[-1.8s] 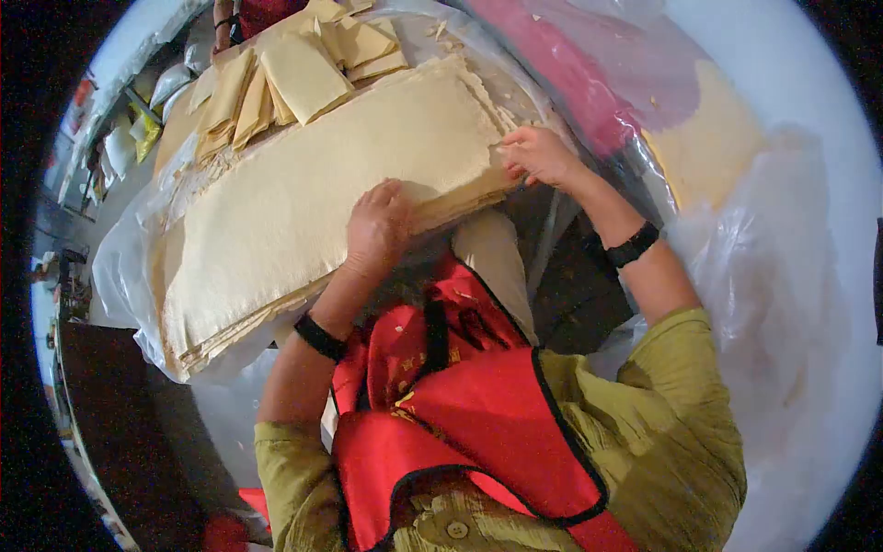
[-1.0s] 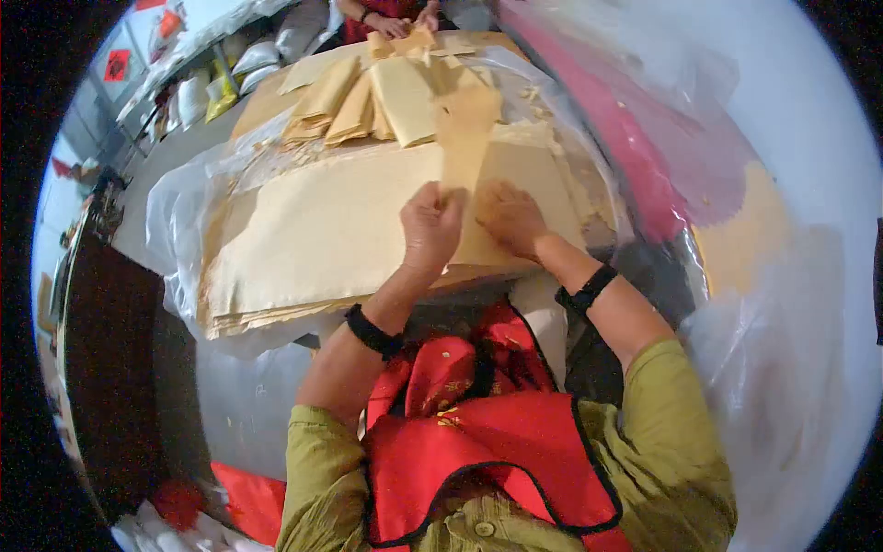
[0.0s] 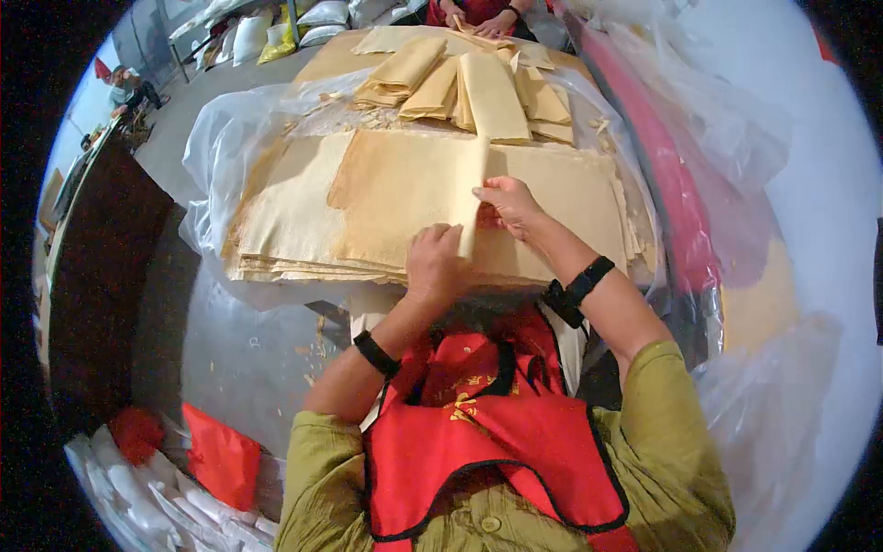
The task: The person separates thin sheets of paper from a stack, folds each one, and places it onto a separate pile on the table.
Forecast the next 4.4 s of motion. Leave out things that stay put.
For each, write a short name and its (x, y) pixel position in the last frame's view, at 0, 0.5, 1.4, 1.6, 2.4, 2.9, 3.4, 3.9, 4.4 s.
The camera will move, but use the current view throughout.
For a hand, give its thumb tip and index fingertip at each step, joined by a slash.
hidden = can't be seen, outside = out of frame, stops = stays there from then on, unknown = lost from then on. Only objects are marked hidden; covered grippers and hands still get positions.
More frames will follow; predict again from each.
thin yellow paper sheet: (407, 199) (308, 163) (411, 177) (431, 213) (497, 220) (502, 206) (483, 203) (472, 211) (469, 220)
left hand: (470, 254)/(455, 234) (303, 145)/(303, 133) (332, 172)/(358, 168) (325, 169)/(360, 164) (508, 209)/(489, 183) (499, 192)/(481, 174) (471, 156)/(476, 172) (447, 193)/(446, 184) (439, 204)/(441, 198)
right hand: (477, 188)/(481, 188) (486, 173)/(480, 187) (535, 194)/(522, 179) (557, 225)/(548, 213) (561, 232)/(552, 217) (558, 232)/(551, 219) (492, 208)/(495, 192) (468, 209)/(471, 172) (452, 192)/(446, 161)

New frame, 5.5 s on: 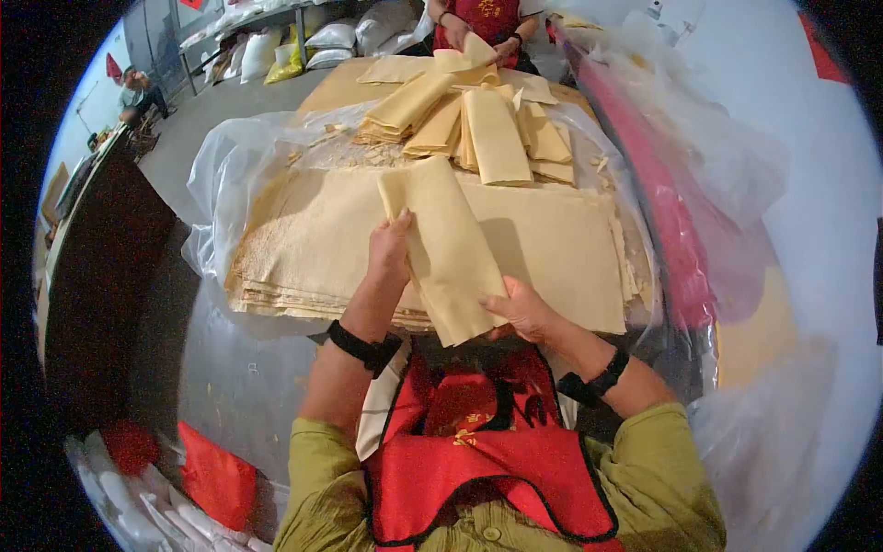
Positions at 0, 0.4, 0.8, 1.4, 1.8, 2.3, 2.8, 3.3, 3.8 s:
thin yellow paper sheet: (446, 248) (484, 117) stops
thin yellow paper sheet: (373, 248) (373, 248) (373, 248) (485, 263) (470, 254) (466, 246) (439, 204) (422, 240) (417, 235)
left hand: (408, 209)/(415, 213) (436, 242)/(433, 229) (545, 325)/(548, 305) (558, 311)/(557, 293) (588, 299)/(585, 295) (587, 276)/(578, 271) (435, 229)/(445, 229) (435, 306)/(421, 304) (453, 265)/(449, 267)
right hand: (483, 292)/(477, 277) (538, 157)/(533, 160) (630, 284)/(625, 286) (623, 298)/(617, 293) (612, 283)/(602, 282) (590, 274)/(584, 269) (574, 272)/(581, 257) (493, 253)/(506, 244) (506, 244)/(506, 246)

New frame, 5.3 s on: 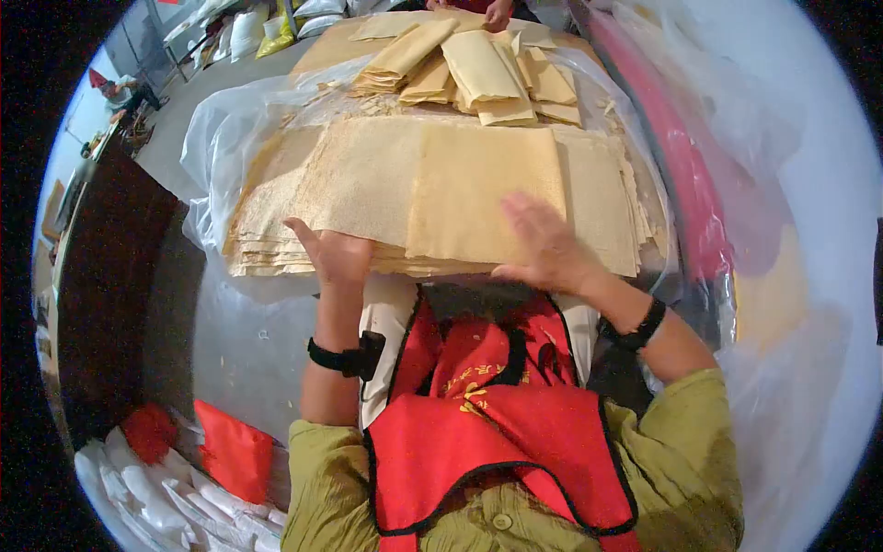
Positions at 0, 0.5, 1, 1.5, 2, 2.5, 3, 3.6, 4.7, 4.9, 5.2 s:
thin yellow paper sheet: (441, 190) (445, 179) (487, 175) (482, 175) (502, 181) (504, 184) (505, 201) (506, 189) (500, 53) stops
left hand: (299, 212)/(340, 182) (354, 196)/(360, 189) (464, 223)/(481, 207) (457, 212)/(457, 192) (531, 189)/(519, 160) (552, 200)/(543, 168) (522, 197)/(518, 170) (503, 176)/(502, 177) (565, 262)/(569, 241) (571, 264)/(577, 243) (595, 269)/(598, 252)
right hand: (502, 261)/(507, 202) (461, 245)/(459, 215) (461, 256)/(455, 244) (494, 216)/(501, 174) (499, 214)/(501, 179) (528, 215)/(517, 193) (549, 183)/(555, 159) (547, 194)/(536, 189) (661, 223)/(648, 222) (648, 249)/(645, 243) (644, 256)/(647, 244)

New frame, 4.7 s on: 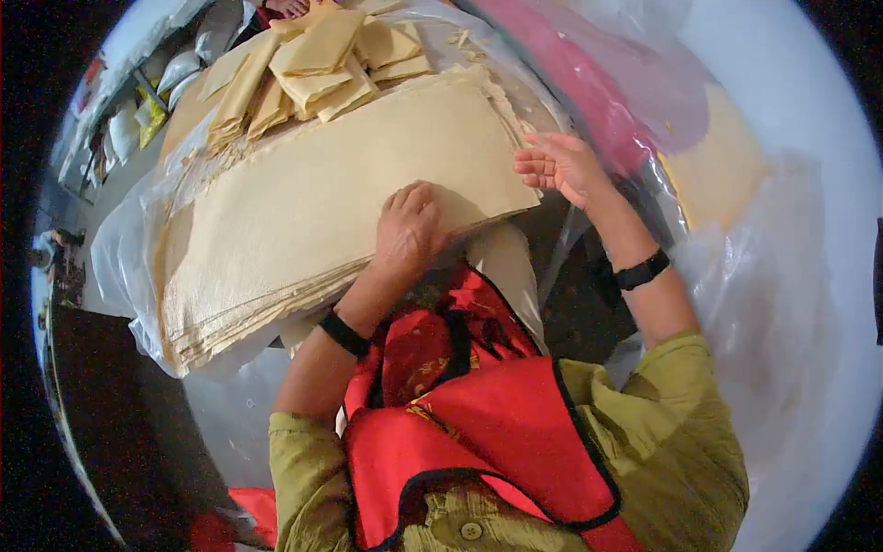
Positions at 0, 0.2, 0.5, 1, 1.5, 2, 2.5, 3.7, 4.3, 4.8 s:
thin yellow paper sheet: (345, 200) (345, 200) (360, 195) (351, 195) (342, 193) (339, 190) (323, 202) (321, 228) (309, 175) (326, 208)
left hand: (444, 226)/(437, 203) (454, 224)/(449, 201) (482, 218)/(478, 198) (487, 191)/(484, 180) (463, 168)/(464, 176) (459, 150)/(453, 157) (255, 268)/(256, 276) (383, 282)/(395, 267) (194, 247)/(219, 234) (177, 288)/(202, 265)
right hand: (536, 137)/(525, 141) (538, 169)/(536, 163) (535, 180)/(537, 163) (516, 158)/(511, 145) (493, 145)/(494, 143) (498, 160)/(496, 159) (526, 170)/(524, 171) (392, 166)/(390, 159) (429, 132)/(421, 135) (447, 137)/(436, 140)

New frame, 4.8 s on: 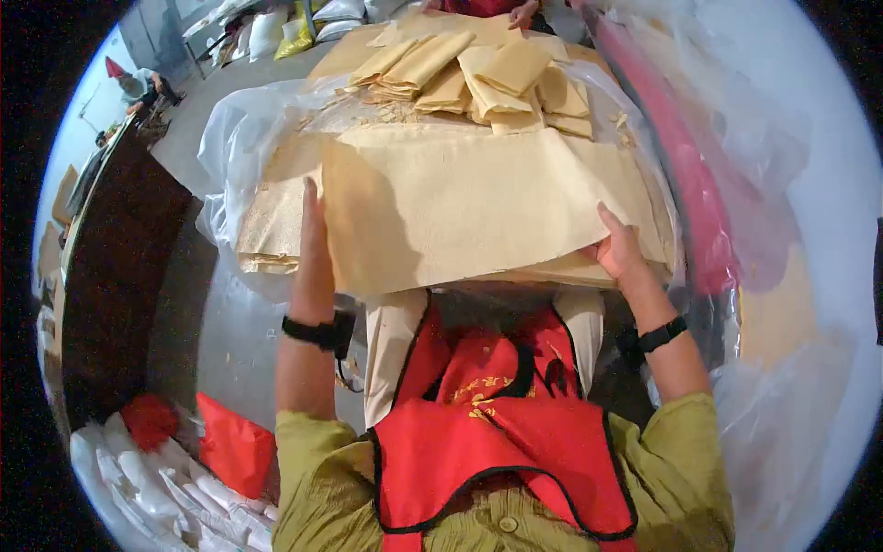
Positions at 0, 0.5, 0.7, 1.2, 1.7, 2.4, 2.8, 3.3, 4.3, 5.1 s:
thin yellow paper sheet: (462, 207) (487, 231) (483, 226) (473, 232) (484, 207) (491, 186) (483, 189) (486, 184) (508, 183) (518, 201)
left hand: (305, 192)/(334, 188) (338, 331)/(353, 280) (392, 335)/(337, 285) (416, 325)/(401, 308) (329, 239)/(337, 221) (513, 256)/(506, 223) (450, 214)/(436, 179) (433, 190)/(416, 172) (544, 188)/(529, 156) (535, 195)/(528, 176)
right hand: (605, 205)/(590, 201) (643, 215)/(629, 209) (626, 217)/(619, 211) (632, 226)/(626, 224) (638, 216)/(630, 213) (531, 221)/(517, 202) (529, 215)/(515, 183) (497, 235)/(479, 216) (533, 168)/(512, 167) (554, 189)/(554, 169)

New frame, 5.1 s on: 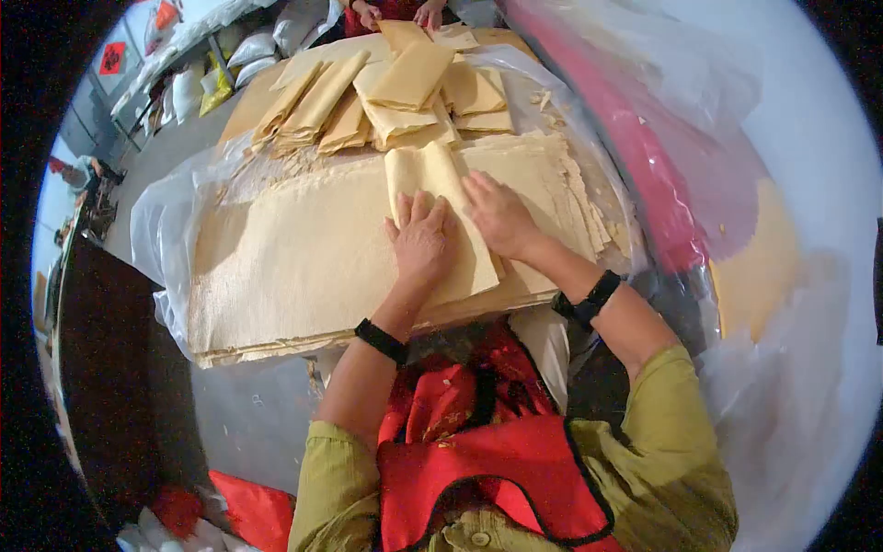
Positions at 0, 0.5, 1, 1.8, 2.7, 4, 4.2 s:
thin yellow paper sheet: (444, 224) (449, 227) (403, 244) (321, 97) stops
thin yellow paper sheet: hidden (274, 299) (274, 299) (274, 299) (293, 251) (395, 242) (383, 255)
left hand: (451, 224)/(440, 202) (421, 244)/(419, 231) (331, 227)/(341, 229) (217, 360)/(216, 353) (328, 288)/(329, 268) (285, 273)/(293, 264) (315, 272)/(283, 247)
right hand: (469, 213)/(465, 188) (459, 204)/(467, 190) (425, 272)/(431, 274) (440, 243)/(436, 223) (442, 247)/(439, 234) (487, 250)/(497, 223) (484, 234)/(490, 205)

